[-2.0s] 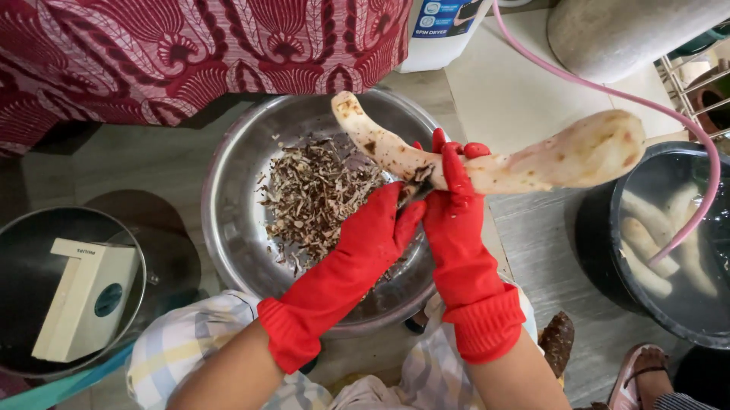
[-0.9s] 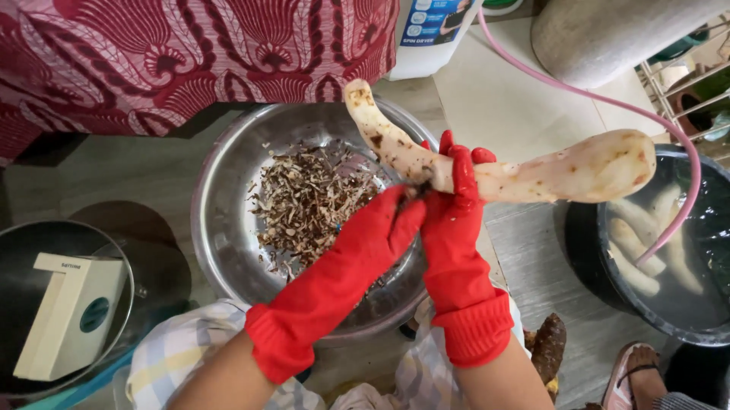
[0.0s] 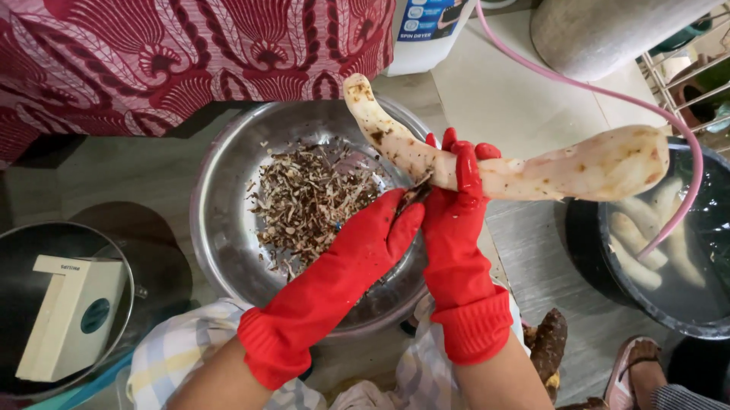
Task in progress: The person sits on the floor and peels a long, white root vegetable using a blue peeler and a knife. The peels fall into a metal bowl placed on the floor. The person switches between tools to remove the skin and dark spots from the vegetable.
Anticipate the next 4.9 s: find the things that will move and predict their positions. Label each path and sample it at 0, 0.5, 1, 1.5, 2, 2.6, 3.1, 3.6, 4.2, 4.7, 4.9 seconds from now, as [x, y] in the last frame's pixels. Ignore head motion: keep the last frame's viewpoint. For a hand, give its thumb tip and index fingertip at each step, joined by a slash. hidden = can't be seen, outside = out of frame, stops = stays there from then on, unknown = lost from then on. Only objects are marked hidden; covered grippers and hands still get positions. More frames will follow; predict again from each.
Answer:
long peeled white root vegetable: [493, 179] [496, 178] [465, 180] [465, 181] [471, 184] [433, 186] [434, 185] [458, 185] [451, 184] [447, 188] [447, 189]
peel-covered hand peeler: [413, 192] [388, 174] [378, 157] [380, 165] [381, 172] [361, 167] [356, 168] [384, 195] [388, 178] stops
left hand: [427, 210]/[417, 198] [402, 190]/[387, 160] [392, 177]/[365, 144] [388, 180]/[368, 145] [394, 190]/[385, 173] [373, 181]/[353, 150] [369, 179]/[347, 151] [387, 215]/[370, 186] [399, 199]/[378, 156] [393, 187]/[372, 158] [388, 192]/[367, 156]
right hand: [467, 158]/[483, 152] [480, 163]/[495, 153] [469, 166]/[484, 162] [470, 171]/[483, 163] [473, 168]/[484, 163] [450, 166]/[458, 162] [454, 162]/[460, 161] [466, 164]/[450, 157] [467, 169]/[467, 171] [457, 174]/[459, 175] [456, 171]/[458, 175]

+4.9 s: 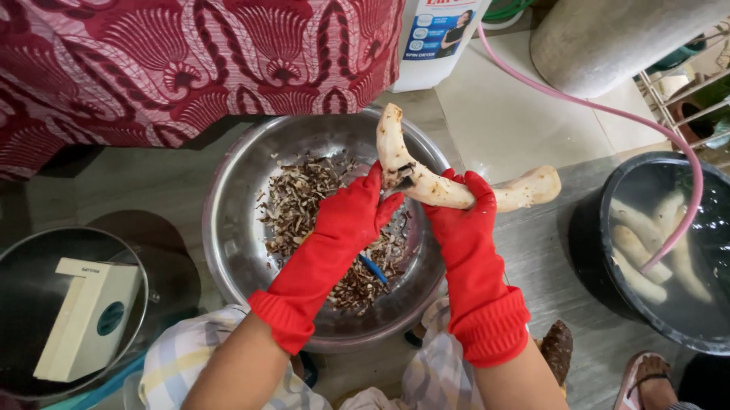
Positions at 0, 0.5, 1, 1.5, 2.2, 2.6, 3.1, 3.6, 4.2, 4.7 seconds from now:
long peeled white root vegetable: [456, 195] [459, 192] [464, 193] [452, 196] [439, 190] [439, 190] [434, 190] [441, 187] [446, 193] [449, 194]
peel-covered hand peeler: [396, 182] [394, 186] [398, 188] [392, 185] [371, 183] [378, 177] [381, 177] [392, 196] [400, 191] [358, 154]
left hand: [400, 198]/[379, 164] [397, 206]/[389, 169] [402, 205]/[403, 180] [396, 207]/[388, 181] [377, 202]/[367, 172] [386, 194]/[372, 169] [385, 197]/[371, 149] [402, 215]/[376, 174] [411, 205]/[377, 165] [368, 172]/[353, 133]
right hand: [465, 177]/[466, 182] [468, 174]/[471, 182] [474, 170]/[475, 179] [480, 175]/[456, 174] [465, 172]/[463, 177] [464, 173]/[458, 179] [459, 172]/[456, 178] [461, 174]/[450, 172] [453, 177]/[455, 177] [456, 179]/[466, 179]

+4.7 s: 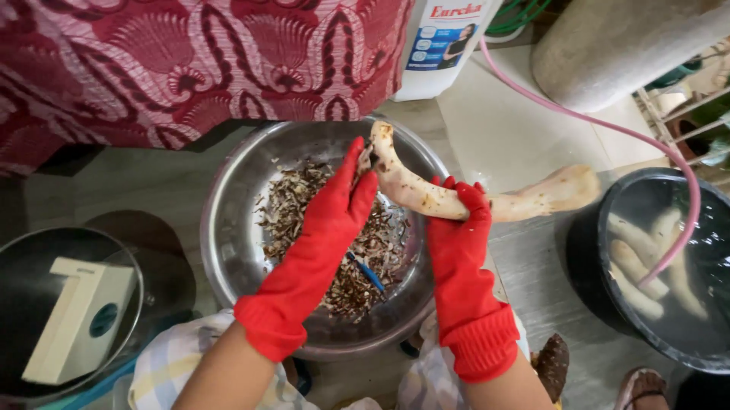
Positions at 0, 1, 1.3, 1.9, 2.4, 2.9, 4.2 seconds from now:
long peeled white root vegetable: [454, 205] [472, 203] [478, 201] [476, 201] [483, 199] [495, 199] [469, 205]
peel-covered hand peeler: [365, 163] [352, 184] [355, 183] [353, 182] [352, 185] [382, 199] [408, 199]
left hand: [374, 181]/[360, 141] [358, 201]/[341, 153] [360, 199]/[349, 155] [356, 200]/[349, 162] [359, 199]/[346, 157] [396, 218]/[371, 176] [412, 212]/[413, 210]
right hand: [462, 191]/[472, 190] [434, 193]/[459, 178] [440, 194]/[463, 178] [436, 198]/[459, 180] [443, 193]/[469, 178] [459, 187]/[482, 178] [431, 202]/[461, 189]

